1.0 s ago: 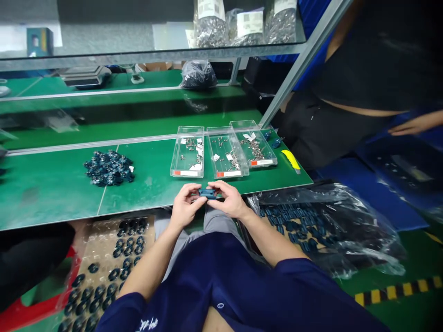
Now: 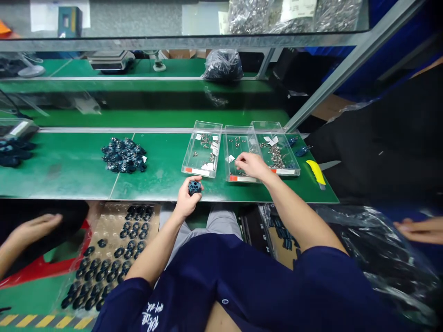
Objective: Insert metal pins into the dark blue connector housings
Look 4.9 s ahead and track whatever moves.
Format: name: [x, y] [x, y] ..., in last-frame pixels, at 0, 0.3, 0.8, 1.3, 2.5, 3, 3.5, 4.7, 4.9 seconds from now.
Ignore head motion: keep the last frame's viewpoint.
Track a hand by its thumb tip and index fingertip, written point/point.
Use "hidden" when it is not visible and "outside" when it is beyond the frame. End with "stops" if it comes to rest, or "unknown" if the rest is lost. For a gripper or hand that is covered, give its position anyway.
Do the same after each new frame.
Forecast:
dark blue connector housing: [195, 187] [191, 195] [185, 199] [194, 196] [196, 196] [201, 197] [199, 191] [187, 198] [189, 200]
small metal pin: [236, 163] [206, 199] [198, 195] [199, 196] hidden hidden hidden hidden hidden
small metal pin: hidden hidden hidden hidden hidden hidden [223, 185] [190, 195] [192, 195]
left hand: [203, 193]/[201, 179] [207, 198]/[199, 191] [195, 202]/[185, 191] [199, 202]/[200, 188] [204, 200]/[196, 189] [208, 201]/[203, 192] [214, 194]/[206, 188] [189, 199]/[194, 190] [190, 199]/[195, 190]
right hand: [235, 164]/[236, 167] [205, 200]/[206, 201] [201, 199]/[199, 199] [201, 200]/[199, 201] [283, 151]/[278, 153] [273, 153]/[274, 154] [228, 184]/[228, 183] [191, 196]/[190, 198] [193, 195]/[192, 197]

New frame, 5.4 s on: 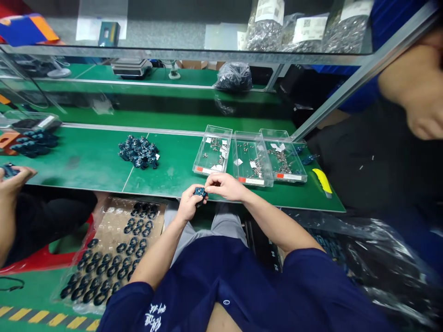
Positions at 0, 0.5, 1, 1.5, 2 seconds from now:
dark blue connector housing: [201, 193] [185, 190] [178, 182] [181, 193] [186, 192]
small metal pin: hidden hidden [202, 159] [191, 192] [201, 192]
left hand: [202, 196]/[204, 189] [192, 193]/[189, 184] [188, 184]/[183, 177] [193, 195]/[185, 189] [197, 197]/[190, 188]

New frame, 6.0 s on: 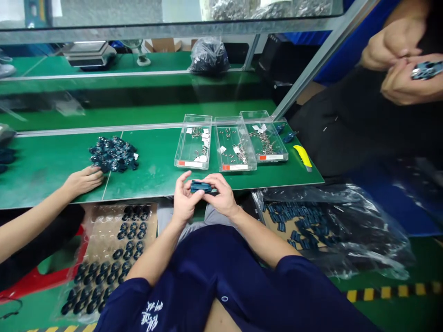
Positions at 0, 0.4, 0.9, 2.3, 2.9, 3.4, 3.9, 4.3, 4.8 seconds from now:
dark blue connector housing: [202, 187] [201, 189] [194, 184] [182, 194] [197, 186] [223, 177] [211, 176] [209, 182] [203, 177]
small metal pin: hidden hidden hidden [185, 195] [202, 188] hidden hidden hidden hidden
left hand: [203, 190]/[194, 177] [207, 196]/[203, 186] [195, 186]/[197, 179] [182, 197]/[186, 186] [195, 190]/[202, 177] [224, 181]/[228, 170] [220, 180]/[215, 168] [216, 185]/[212, 175] [213, 181]/[205, 170]
right hand: [201, 193]/[203, 181] [213, 172]/[215, 172] [225, 153]/[229, 156] [188, 196]/[189, 198] [200, 187]/[204, 185] [226, 180]/[229, 176] unknown

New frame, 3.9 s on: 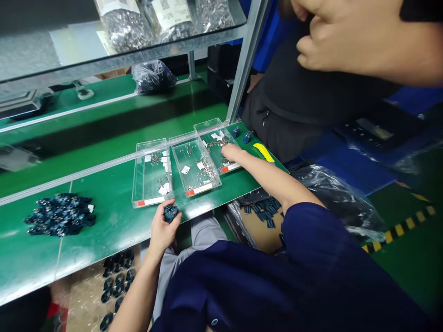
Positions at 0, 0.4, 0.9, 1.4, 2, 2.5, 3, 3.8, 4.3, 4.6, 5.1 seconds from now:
dark blue connector housing: [170, 212] [170, 220] [159, 220] [129, 240] [126, 244] [133, 243] [137, 239] [127, 243] [106, 252] [108, 261] [115, 250]
small metal pin: hidden hidden [196, 177] [139, 244] [130, 250] [133, 240] hidden hidden hidden hidden hidden
small metal pin: hidden hidden hidden hidden hidden hidden hidden hidden [116, 247] [123, 250] [129, 240]
left hand: [181, 213]/[174, 201] [178, 221]/[172, 209] [169, 222]/[160, 210] [142, 241]/[133, 229] [131, 246]/[132, 228] [137, 247]/[140, 230] [141, 244]/[145, 233] [128, 243]/[132, 232] [117, 249]/[112, 237] [121, 252]/[114, 245] [122, 255]/[113, 238]

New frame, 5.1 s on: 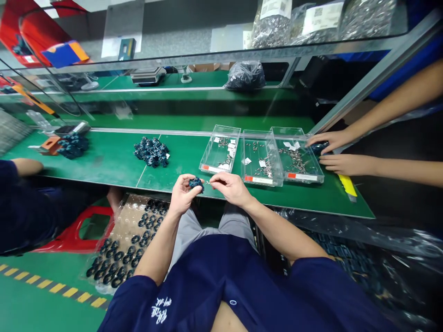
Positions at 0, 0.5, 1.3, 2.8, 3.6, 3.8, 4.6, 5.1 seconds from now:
dark blue connector housing: [196, 184] [197, 187] [146, 175] hidden hidden hidden hidden hidden
dark blue connector housing: hidden hidden hidden hidden [313, 255] [290, 219] [235, 186] [226, 191]
left hand: [202, 188]/[195, 176] [203, 191]/[200, 182] [151, 175]/[147, 171] [169, 199]/[165, 194] [197, 197]/[197, 194] [232, 205]/[232, 199] [232, 188]/[237, 179] [235, 197]/[231, 189]
right hand: [212, 183]/[209, 185] [206, 186]/[203, 190] [189, 195]/[190, 190] unknown

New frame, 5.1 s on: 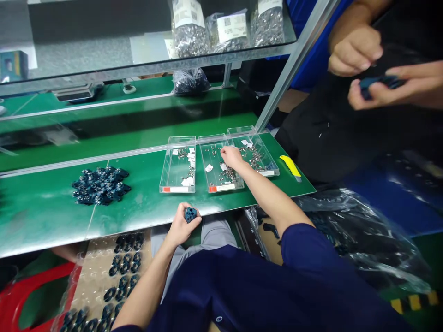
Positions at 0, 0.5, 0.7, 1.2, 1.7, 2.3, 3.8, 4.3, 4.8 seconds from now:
dark blue connector housing: [190, 214] [180, 209] [174, 209] [166, 220] [169, 220] [174, 218] [193, 211] [186, 210] [176, 212]
small metal pin: hidden hidden [207, 155] [179, 218] [173, 226] hidden hidden hidden hidden
left hand: [200, 217]/[194, 209] [184, 213]/[182, 203] [182, 209]/[178, 201] [180, 220]/[171, 213] [179, 223]/[171, 212] [173, 221]/[175, 208] [200, 214]/[195, 200] [194, 213]/[188, 200] [180, 217]/[179, 204]
right hand: [222, 154]/[220, 156] [211, 153]/[213, 155] [209, 159]/[209, 162] [180, 220]/[182, 224] [172, 228]/[173, 225] [175, 224]/[180, 222] [241, 167]/[237, 165] [247, 158]/[247, 158] [196, 214]/[192, 215]

